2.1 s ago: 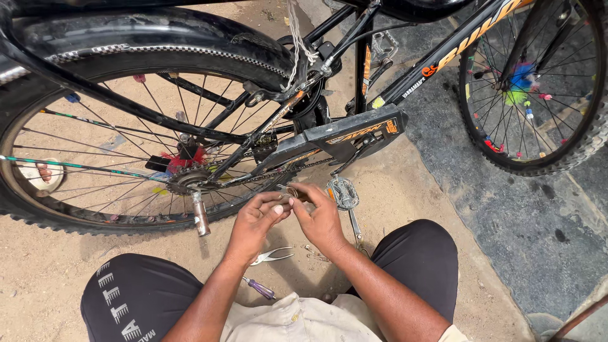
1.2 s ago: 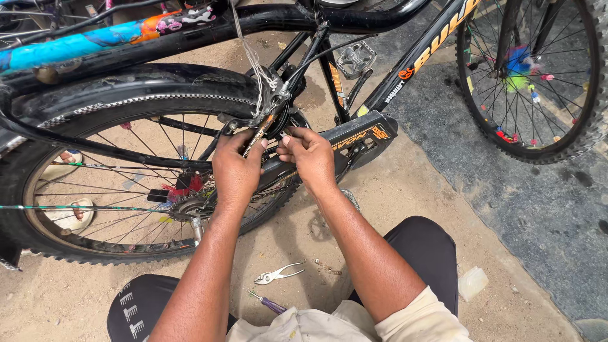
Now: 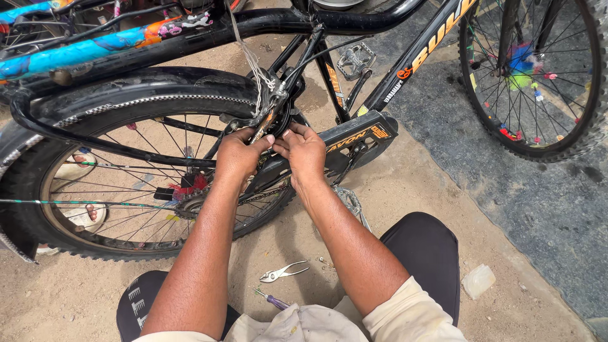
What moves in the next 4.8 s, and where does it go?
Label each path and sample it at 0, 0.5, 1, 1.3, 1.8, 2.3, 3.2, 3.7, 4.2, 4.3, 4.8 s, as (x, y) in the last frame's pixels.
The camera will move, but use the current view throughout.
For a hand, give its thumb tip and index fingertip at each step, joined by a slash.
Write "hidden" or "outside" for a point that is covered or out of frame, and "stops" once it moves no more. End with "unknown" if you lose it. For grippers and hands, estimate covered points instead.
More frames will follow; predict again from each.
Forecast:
small metal clamp: (273, 142) (267, 143) (268, 144) (266, 143) (262, 140) (258, 138) stops
left hand: (273, 138)/(266, 136) (270, 143)/(262, 140) (273, 145)/(267, 141) (273, 144)/(266, 140) (271, 145)/(263, 136) (246, 132)/(251, 131) (241, 124)/(249, 128) (236, 142)/(245, 133) (240, 118)/(251, 125) (242, 117)/(250, 128) (238, 120)/(247, 129)
right hand: (287, 130)/(286, 126) (273, 138)/(272, 137) (275, 135)/(273, 133) (275, 134)/(276, 131) (272, 135)/(272, 133) (268, 136)/(267, 129) (267, 137)/(265, 128) (266, 133)/(266, 125) (267, 133)/(265, 126) (269, 134)/(268, 127) (263, 136)/(262, 128)

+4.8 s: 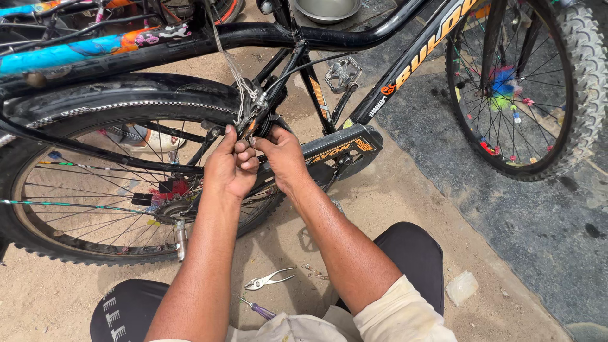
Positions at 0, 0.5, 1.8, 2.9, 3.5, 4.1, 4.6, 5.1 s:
silver slip-joint pliers: (266, 280) (266, 280) (251, 274) (249, 165) (244, 164) (229, 173) (230, 168) (238, 165)
small metal clamp: (247, 142) (247, 140) (246, 136) (243, 136) (240, 138) (229, 145) (232, 142) (228, 140)
left hand: (228, 125)/(237, 134) (233, 146)/(226, 119) (248, 142)/(224, 110) (239, 142)/(223, 117) (227, 128)/(221, 122) (221, 139)/(217, 119) (223, 147)/(214, 124) (215, 140)/(211, 119)
right hand: (253, 141)/(253, 133) (242, 140)/(249, 134) (259, 273)/(259, 271) (244, 179)/(234, 179) (233, 165)/(229, 183) (209, 181)/(202, 190) (209, 174)/(199, 185) (216, 173)/(210, 187)

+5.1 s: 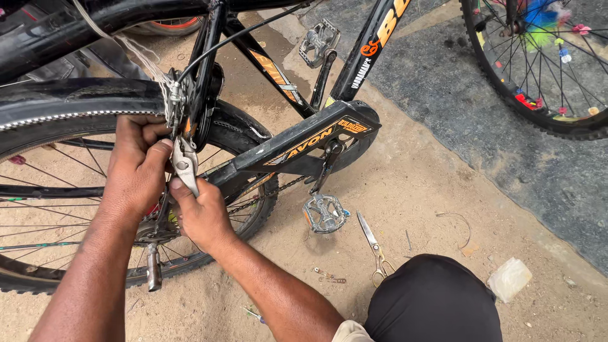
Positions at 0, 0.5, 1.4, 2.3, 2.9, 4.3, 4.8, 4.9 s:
silver slip-joint pliers: (187, 173) (187, 178) (183, 176) (189, 175) (189, 172) (189, 159) stops
left hand: (164, 144)/(155, 120) (169, 152)/(156, 121) (185, 162)/(160, 126) (169, 142)/(163, 144) (166, 142)/(159, 147) (167, 144)/(160, 143) stops
right hand: (175, 183)/(176, 199) (172, 184)/(177, 199) (167, 178)/(166, 196) (172, 194)/(168, 205) (172, 187)/(165, 200) (148, 197)/(153, 182) (151, 200)/(157, 191) (155, 199)/(160, 198)

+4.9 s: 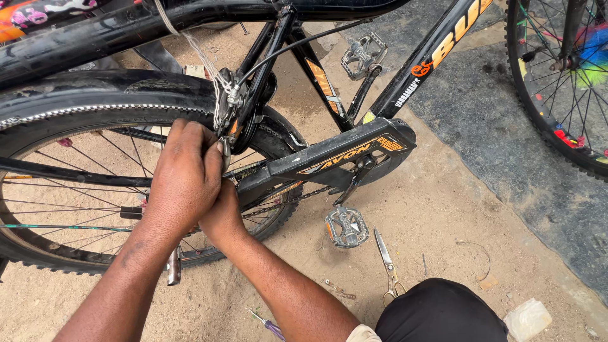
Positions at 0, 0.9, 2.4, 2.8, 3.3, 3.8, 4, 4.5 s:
silver slip-joint pliers: (226, 160) (224, 169) hidden hidden (239, 144) (234, 147) (238, 158) (234, 163)
left hand: (216, 148)/(208, 146) (212, 144)/(204, 143) (219, 145)/(212, 132) (218, 144)/(215, 130) (229, 140)/(211, 121) (235, 147)/(218, 118) (235, 147)/(227, 132) (229, 147)/(222, 124)
right hand: (188, 196)/(192, 194) (208, 187)/(204, 210) (204, 199)/(205, 191) (206, 181)/(207, 173) (182, 192)/(186, 172) (201, 167)/(193, 163) (209, 166)/(198, 168) (208, 181)/(202, 182)

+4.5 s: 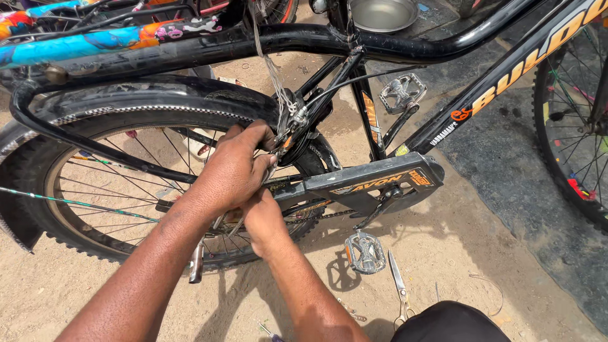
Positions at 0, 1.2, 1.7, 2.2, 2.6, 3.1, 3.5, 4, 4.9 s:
silver slip-joint pliers: (266, 174) (270, 180) (273, 182) (279, 185) (284, 181) (269, 182) (265, 183) (259, 181) (260, 196)
small metal clamp: (277, 153) (275, 154) (272, 152) (276, 153) (275, 149) (276, 154) (277, 155) (274, 159) (271, 178)
left hand: (272, 159)/(269, 137) (269, 160)/(261, 148) (266, 160)/(257, 143) (265, 167)/(263, 138) (269, 163)/(260, 136) (269, 169)/(261, 135) (271, 171)/(264, 143) (266, 169)/(263, 146) (266, 190)/(256, 170)
right hand: (239, 186)/(233, 187) (251, 180)/(254, 198) (257, 189)/(259, 212) (267, 194)/(261, 205) (270, 185)/(276, 205) (248, 182)/(245, 192) (248, 185)/(241, 184) (232, 184)/(223, 186) (234, 196)/(226, 209)

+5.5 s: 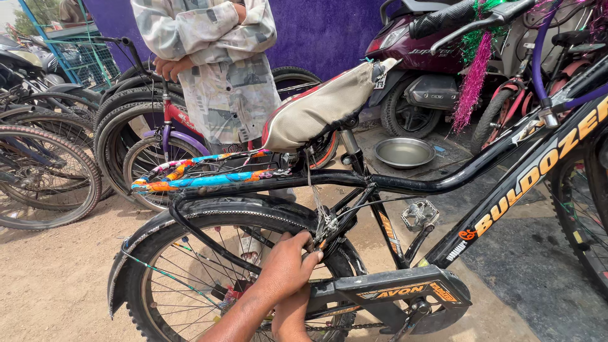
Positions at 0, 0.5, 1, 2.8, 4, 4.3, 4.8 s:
silver slip-joint pliers: (306, 256) hidden hidden outside hidden hidden hidden
left hand: (317, 260)/(308, 247) (315, 251)/(312, 249) (318, 250)/(310, 244) (313, 264)/(310, 257) (321, 292)/(322, 290) (324, 291)/(324, 289) (317, 294)/(317, 287)
right hand: (285, 270)/(280, 271) (291, 271)/(288, 267) (288, 278)/(287, 270) outside (335, 281)/(331, 272) (334, 282)/(331, 272) (329, 282)/(325, 276)

